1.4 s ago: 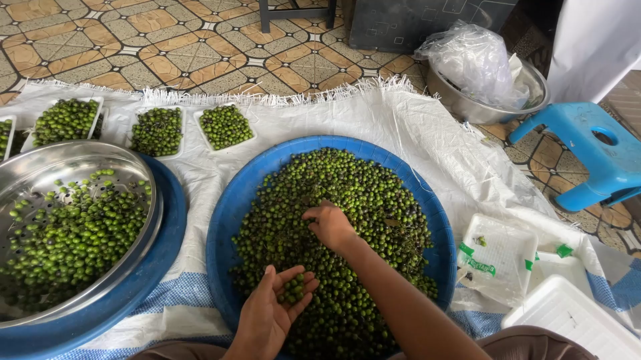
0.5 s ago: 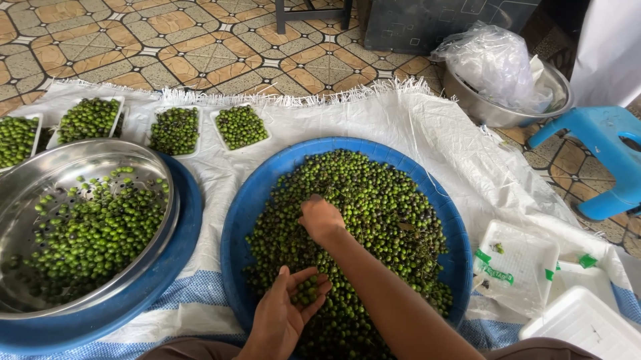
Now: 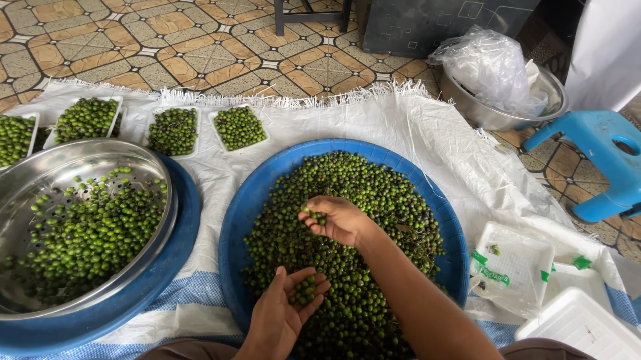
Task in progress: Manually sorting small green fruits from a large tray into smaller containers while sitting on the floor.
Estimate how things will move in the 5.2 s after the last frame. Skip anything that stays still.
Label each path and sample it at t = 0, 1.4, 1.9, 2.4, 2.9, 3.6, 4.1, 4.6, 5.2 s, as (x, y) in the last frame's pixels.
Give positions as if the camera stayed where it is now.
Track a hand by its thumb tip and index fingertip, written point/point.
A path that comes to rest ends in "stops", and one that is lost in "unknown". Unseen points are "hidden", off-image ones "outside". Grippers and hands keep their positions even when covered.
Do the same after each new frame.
handful of small green fruits: (302, 291) (291, 296) (289, 295) (291, 298) stops
left hand: (279, 265)/(312, 271) (273, 269)/(303, 273) (269, 268)/(301, 274) (272, 270)/(304, 277) stops
right hand: (306, 205)/(305, 209) (372, 213)/(373, 228) (370, 271)/(360, 256) (360, 254)/(351, 260) (331, 276)/(333, 271) (362, 285)/(370, 276) (373, 276)/(377, 276) (364, 269)/(365, 265) (363, 278)/(352, 280)

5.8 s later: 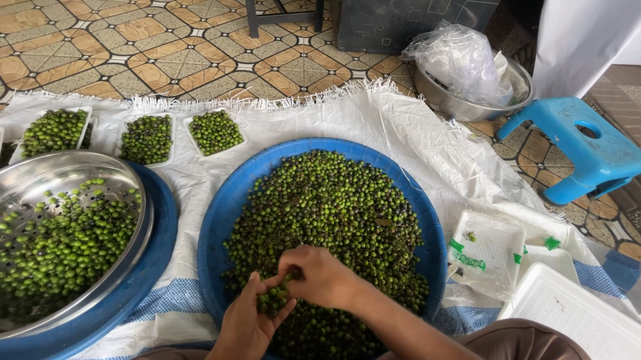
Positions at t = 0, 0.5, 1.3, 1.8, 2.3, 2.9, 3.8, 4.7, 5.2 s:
handful of small green fruits: (271, 299) (270, 296) (269, 298) (271, 299) (247, 294) (251, 295) stops
left hand: (253, 272)/(280, 278) (251, 271)/(283, 275) (251, 270)/(285, 278) (251, 273)/(286, 279) (220, 274)/(255, 272) (227, 273)/(260, 272) stops
right hand: (290, 284)/(289, 283) (323, 206)/(317, 214) (326, 215)/(325, 216) (301, 201)/(304, 202) (287, 273)/(290, 272) (344, 238)/(345, 240) (342, 238)/(346, 240) (344, 224)/(348, 223) (349, 245)/(345, 241)

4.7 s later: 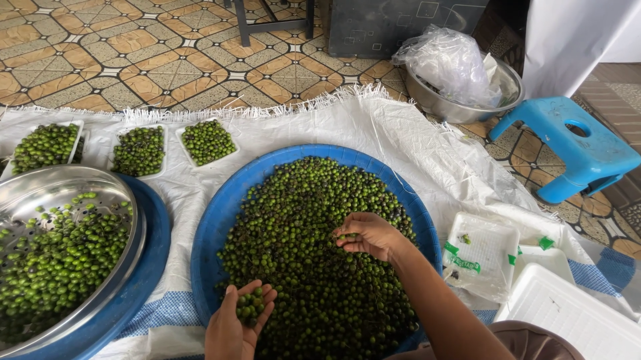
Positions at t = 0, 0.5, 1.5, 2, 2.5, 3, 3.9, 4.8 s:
handful of small green fruits: (249, 305) (250, 304) (252, 306) (262, 308) stops
left hand: (225, 281)/(258, 283) (226, 280)/(261, 283) (229, 281)/(262, 283) (242, 281)/(274, 287) stops
right hand: (340, 230)/(344, 229) (346, 251)/(342, 247) (339, 239)/(331, 241) (322, 247)/(304, 242) (321, 251)/(309, 259) (306, 252)/(300, 258) (321, 221)/(297, 221) (290, 253)/(297, 254)

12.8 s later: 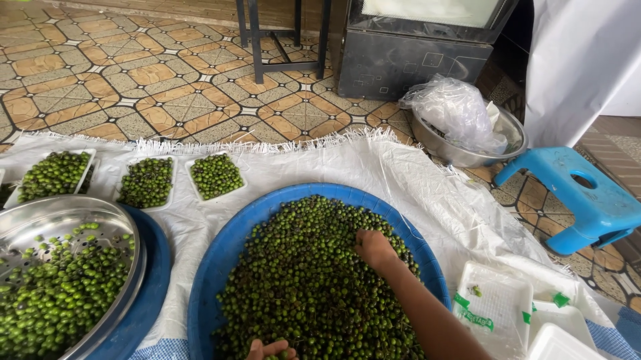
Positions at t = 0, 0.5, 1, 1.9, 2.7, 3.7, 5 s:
handful of small green fruits: hidden hidden (275, 359) outside (277, 359) (204, 336) (251, 286)
right hand: (358, 243)/(359, 244) (353, 213)/(350, 228) (344, 235)/(343, 243) (333, 239)/(336, 247) (323, 244)/(328, 251) (281, 263)/(249, 279) (262, 265)/(233, 255)

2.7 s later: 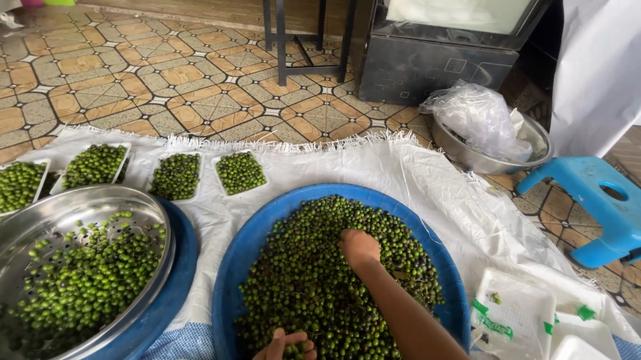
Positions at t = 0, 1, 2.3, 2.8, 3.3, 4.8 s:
handful of small green fruits: (294, 352) (229, 322) (276, 276) (191, 275) hidden hidden
left hand: (286, 330)/(310, 336) (208, 310)/(234, 298) unknown
right hand: (342, 243)/(346, 250) (303, 257)/(273, 271) (287, 257)/(260, 246) (206, 249)/(173, 263) (252, 212)/(241, 226) (356, 256)/(345, 258)

